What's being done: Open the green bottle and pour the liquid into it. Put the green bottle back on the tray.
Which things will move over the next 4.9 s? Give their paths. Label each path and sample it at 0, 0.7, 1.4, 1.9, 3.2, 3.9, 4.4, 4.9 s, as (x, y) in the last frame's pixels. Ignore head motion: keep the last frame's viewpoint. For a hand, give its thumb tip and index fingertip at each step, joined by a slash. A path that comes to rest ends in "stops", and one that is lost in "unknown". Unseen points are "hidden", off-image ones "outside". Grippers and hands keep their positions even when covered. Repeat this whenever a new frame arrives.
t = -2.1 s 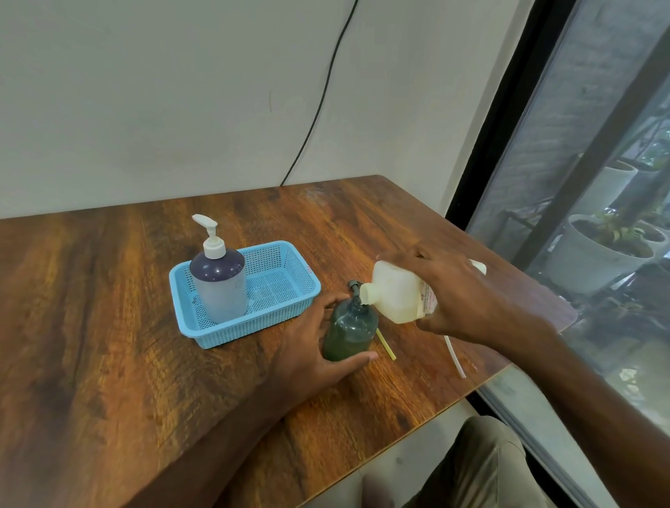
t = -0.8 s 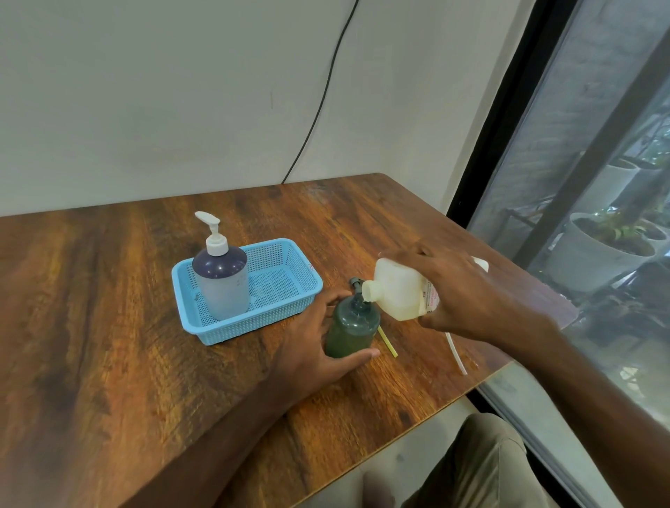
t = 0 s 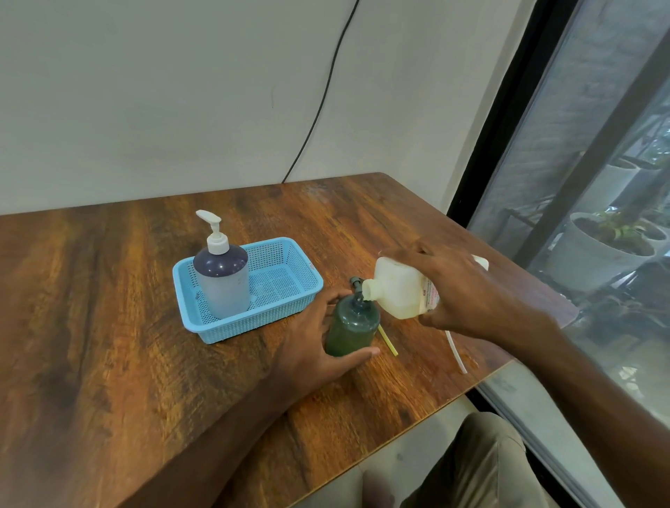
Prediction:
green bottle: (353, 325) (353, 325) (352, 326) (352, 327) (335, 319) (327, 313) stops
square refill bottle of yellow liquid: (402, 288) (402, 288) (402, 289) (406, 290) (430, 292) stops
green pump with yellow tube: (356, 283) (356, 283) (356, 283) (356, 283) (356, 283) (354, 308) (388, 194) (336, 238)
left hand: (377, 353)/(350, 290) (378, 351)/(351, 290) (378, 353)/(352, 289) (376, 353)/(349, 291) (360, 341)/(337, 285) (352, 331)/(325, 280) stops
right hand: (409, 315)/(385, 249) (409, 317)/(385, 249) (409, 317)/(386, 251) (400, 325)/(402, 262) (379, 293)/(367, 279) (350, 295)/(349, 298) (376, 215)/(412, 163) (329, 261)/(356, 212)

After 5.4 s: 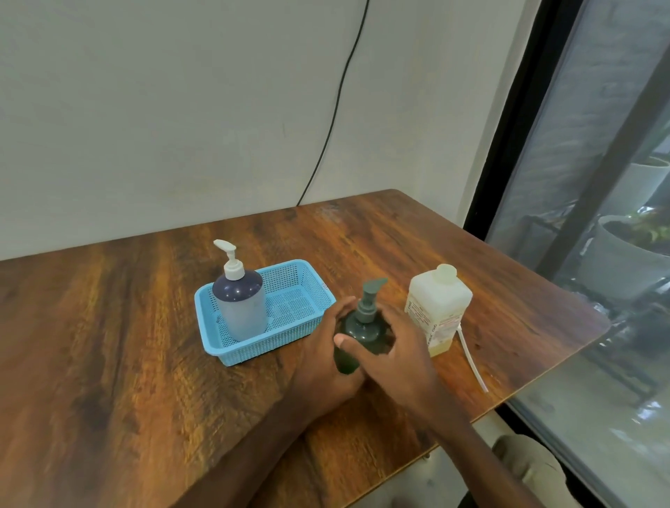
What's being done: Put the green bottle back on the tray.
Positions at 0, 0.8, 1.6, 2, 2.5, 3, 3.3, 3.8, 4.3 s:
green bottle: (359, 337) (376, 336) (376, 340) (377, 342) (367, 345) (366, 349) (366, 350) (360, 352) (361, 352)
green pump with yellow tube: (368, 301) (372, 303) (375, 300) (373, 298) (374, 304) (365, 308) (365, 308) (361, 308) (356, 309)
left hand: (373, 362)/(355, 300) (383, 326)/(369, 288) (392, 314)/(371, 281) (395, 317)/(371, 291) (387, 324)/(382, 292) (365, 331)/(375, 306) (395, 324)/(362, 304) (370, 328)/(376, 310) (377, 325)/(362, 307)
right hand: (336, 338)/(358, 300) (353, 345)/(370, 303) (357, 343)/(373, 306) (346, 362)/(378, 315) (353, 378)/(360, 328) (347, 381)/(359, 326) (341, 377)/(365, 323) (348, 390)/(356, 333) (336, 379)/(356, 329)

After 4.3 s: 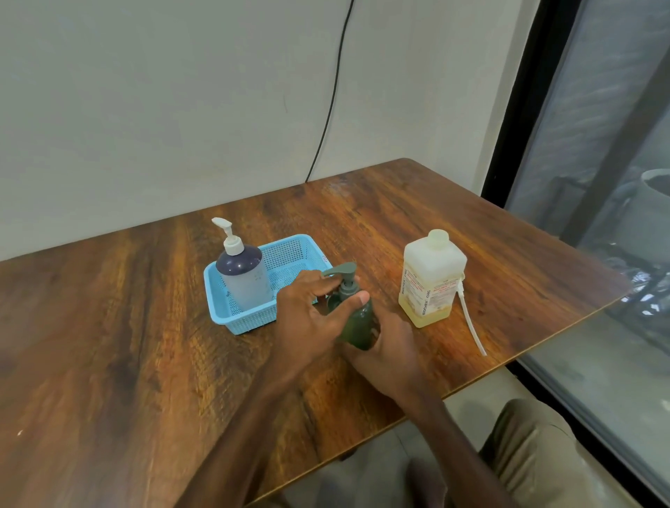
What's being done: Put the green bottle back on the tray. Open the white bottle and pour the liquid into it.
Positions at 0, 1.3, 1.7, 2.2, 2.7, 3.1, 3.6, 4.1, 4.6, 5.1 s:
green bottle: (354, 319) (290, 238) (290, 261) (284, 257) stops
green pump with yellow tube: (347, 279) (290, 186) (291, 223) (283, 221) stops
white bottle with purple top: (244, 277) (244, 277) (244, 277) (244, 277) (253, 260) (337, 289) (353, 311) (337, 326) stops
white pump head: (229, 236) (229, 236) (229, 236) (229, 236) (246, 216) (339, 233) (352, 269) (330, 278) stops
left hand: (365, 293)/(353, 276) (264, 303)/(255, 297) (267, 307)/(261, 303) (233, 301)/(216, 287) (221, 303)/(208, 284) (284, 310)/(269, 282) (379, 331)/(350, 270) (347, 337)/(337, 285) (345, 341)/(338, 289) (348, 339)/(340, 292)
right hand: (330, 344)/(351, 298) (274, 249)/(294, 210) (275, 270)/(296, 239) (233, 284)/(255, 248) (228, 269)/(258, 226) (319, 295)/(349, 242) (338, 321)/(364, 271) (314, 296)/(335, 283) (328, 304)/(328, 275) (328, 304)/(338, 267)

